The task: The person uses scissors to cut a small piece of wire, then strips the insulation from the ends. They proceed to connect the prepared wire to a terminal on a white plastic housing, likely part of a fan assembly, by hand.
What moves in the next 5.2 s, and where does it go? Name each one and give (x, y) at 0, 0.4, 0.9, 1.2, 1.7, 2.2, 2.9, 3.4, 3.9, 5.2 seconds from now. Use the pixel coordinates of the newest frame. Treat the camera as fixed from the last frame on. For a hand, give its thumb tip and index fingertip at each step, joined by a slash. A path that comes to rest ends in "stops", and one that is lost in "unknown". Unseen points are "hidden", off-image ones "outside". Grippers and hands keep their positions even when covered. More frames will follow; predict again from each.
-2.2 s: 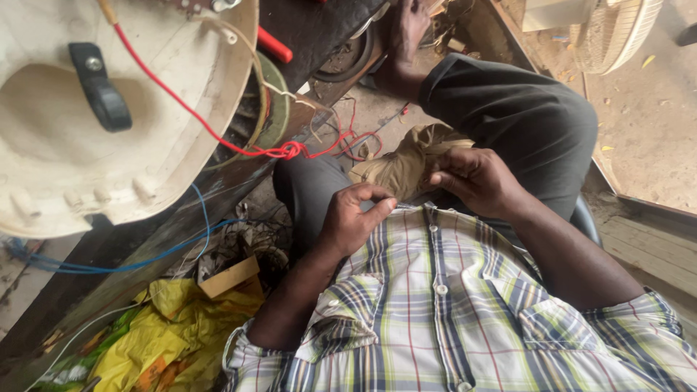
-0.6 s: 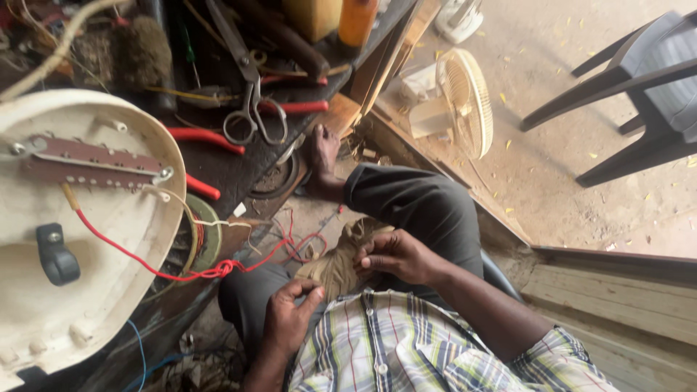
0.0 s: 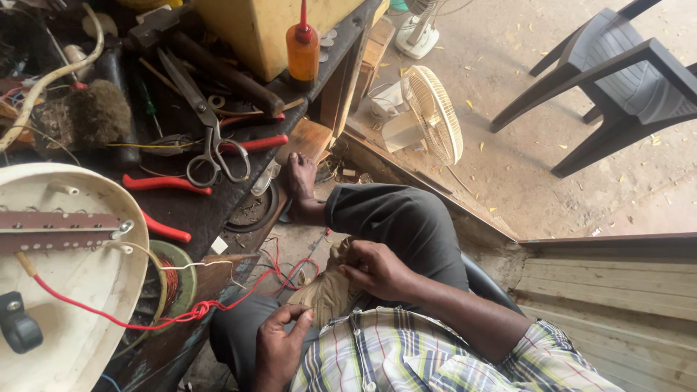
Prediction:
left hand: (309, 315)/(308, 312) (302, 313)/(298, 309) (300, 317)/(295, 317) (300, 328)/(296, 322) (287, 336)/(281, 332) (276, 345)/(266, 344) (290, 336)/(283, 329) (298, 305)/(289, 309) (292, 309)/(283, 314) (310, 313)/(296, 319)
right hand: (341, 270)/(349, 263) (343, 275)/(346, 265) (338, 277)/(359, 272) (340, 285)/(355, 279) (357, 314)/(375, 316) (350, 309)/(372, 306) (345, 297)/(344, 294) (366, 291)/(359, 290) (349, 274)/(359, 274) (358, 262)/(358, 250)

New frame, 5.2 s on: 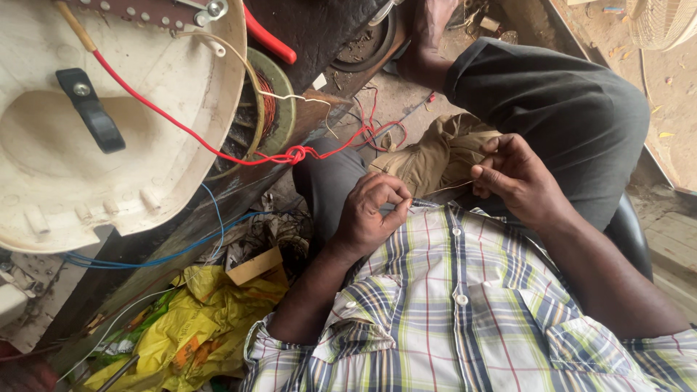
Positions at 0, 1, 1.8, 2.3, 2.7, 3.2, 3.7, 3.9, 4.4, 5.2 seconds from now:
short thin copper wire: (442, 189) (430, 186) (444, 185) (442, 189) (431, 188) (434, 190) (433, 190) (432, 190) (376, 172) (415, 202)
left hand: (410, 202)/(396, 203) (401, 191)/(394, 183) (416, 188)/(407, 163) (431, 198)/(431, 187) (420, 193)/(420, 179) (425, 200)/(428, 187) (421, 201)/(425, 192) (419, 201)/(423, 192) (381, 188)/(387, 185) (406, 207)/(412, 203)
right hand: (480, 169)/(486, 155) (466, 169)/(460, 150) (461, 168)/(454, 141) (459, 166)/(452, 145) (451, 199)/(444, 173) (449, 204)/(440, 187) (450, 200)/(442, 185) (451, 199)/(442, 183) (527, 124)/(523, 97) (435, 201)/(418, 188)

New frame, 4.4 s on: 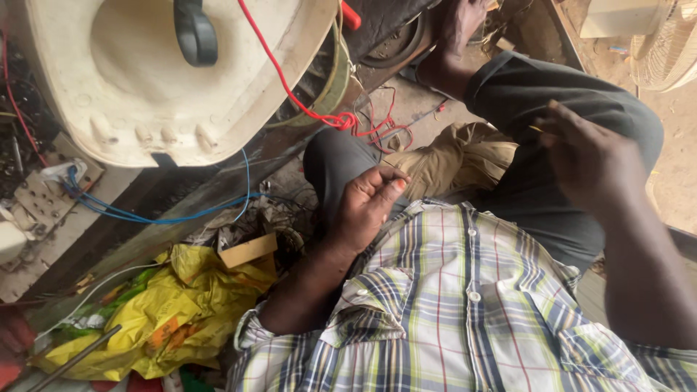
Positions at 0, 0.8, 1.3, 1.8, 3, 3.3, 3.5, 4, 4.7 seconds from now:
short thin copper wire: (396, 169) (435, 202) (430, 201) (437, 205) (439, 200) (441, 196) (440, 199) (442, 209) (435, 203)
left hand: (400, 185)/(406, 184) (424, 206)/(430, 203) (417, 200)/(409, 195) (428, 215)/(422, 207) (429, 209)/(430, 204) (427, 215)/(430, 190) (428, 211)/(430, 197) (429, 206)/(426, 201) (428, 210)/(423, 199)
right hand: (547, 141)/(548, 115) (455, 202)/(442, 187) (462, 208)/(444, 192) (460, 204)/(448, 189) (458, 191)/(459, 209) (455, 192)/(455, 204) (450, 198)/(451, 204) (456, 212)/(462, 172) (453, 186)/(454, 195)

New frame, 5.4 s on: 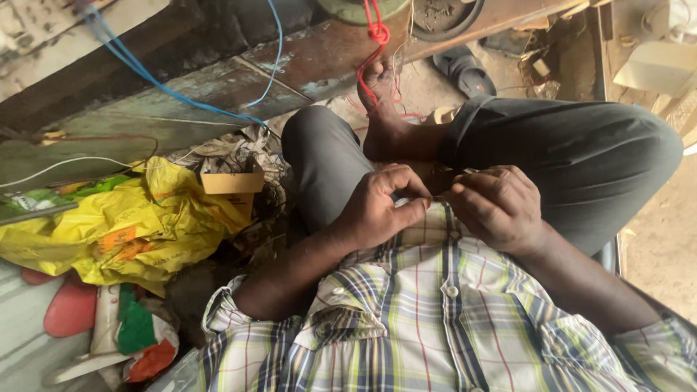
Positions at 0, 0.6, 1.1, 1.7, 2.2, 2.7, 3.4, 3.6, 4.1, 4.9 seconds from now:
short thin copper wire: (439, 197) (451, 197) (453, 191) (452, 194) (456, 194) (445, 194) (451, 183) (453, 179) (460, 166) (485, 126)
left hand: (426, 203)/(422, 200) (440, 202)/(443, 194) (442, 197)/(439, 190) (441, 201)/(437, 194) (441, 197)/(445, 189) (434, 202)/(431, 196) (439, 196)/(434, 189) (442, 194)/(439, 189) (461, 145)/(460, 138) (477, 137)/(476, 126)
right hand: (448, 196)/(458, 185) (462, 186)/(452, 191) (467, 191)/(474, 184) (462, 196)/(463, 191) (472, 179)/(465, 196) (466, 206)/(456, 190) (461, 193)/(457, 198) (471, 175)/(469, 196) (530, 142)/(511, 143) (488, 157)/(496, 132)

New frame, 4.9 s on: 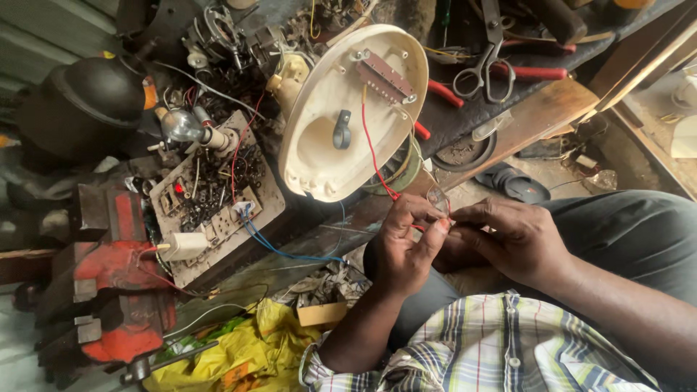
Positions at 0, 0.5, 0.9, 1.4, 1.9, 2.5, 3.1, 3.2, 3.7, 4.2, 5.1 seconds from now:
short thin copper wire: (448, 218) (449, 222) (447, 212) (435, 183) (410, 92) (401, 98) (391, 95) (390, 95) (389, 96) (388, 97) (384, 99)
white plastic fan housing: (353, 114) (353, 114) (353, 114) (353, 114) (370, 90) (367, 99) (363, 98) (362, 97) stops
left hand: (442, 225)/(439, 219) (437, 226)/(435, 221) (436, 216)/(435, 210) (402, 189)/(385, 173) (395, 103)/(309, 38) (368, 101)/(301, 58) (365, 102)/(299, 63) (364, 101)/(299, 63) (363, 102)/(299, 66) (361, 103)/(298, 69) (360, 102)/(298, 74)
right hand: (463, 236)/(458, 219) (465, 232)/(461, 234) (459, 222)/(458, 211) (448, 184)/(448, 173) (419, 104)/(429, 92) (410, 105)/(417, 96) (400, 101)/(409, 98) (401, 101)/(409, 98) (398, 101)/(404, 99) stops

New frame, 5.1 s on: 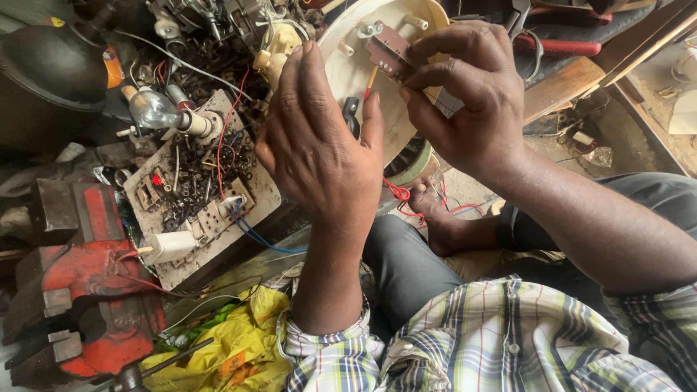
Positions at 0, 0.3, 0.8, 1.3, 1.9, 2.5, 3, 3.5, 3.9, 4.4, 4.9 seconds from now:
short thin copper wire: (401, 85) (400, 86) (400, 83) (399, 83) (400, 84) (400, 85) (400, 86) (407, 99) (427, 102) (431, 102) (431, 97)
white plastic fan housing: (368, 81) (367, 81) (366, 80) (365, 81) (367, 82) (366, 83) (368, 83) (376, 87) (389, 91) stops
left hand: (372, 87)/(305, 53) (372, 88)/(304, 54) (368, 92)/(304, 55) (369, 87)/(303, 49) (372, 85)/(305, 46) (371, 84)/(304, 46) (373, 83)/(306, 46) (387, 86)/(311, 51) (395, 95)/(326, 63) (400, 103)/(365, 99) (404, 102)/(371, 110)
right hand: (416, 92)/(418, 89) (414, 92)/(418, 90) (415, 92)/(419, 88) (416, 92)/(418, 89) (416, 91)/(419, 90) (418, 91)/(419, 89) (421, 95)/(418, 91) (415, 103)/(423, 92) (427, 114)/(438, 93) (431, 115)/(443, 95) (431, 107)/(446, 89)

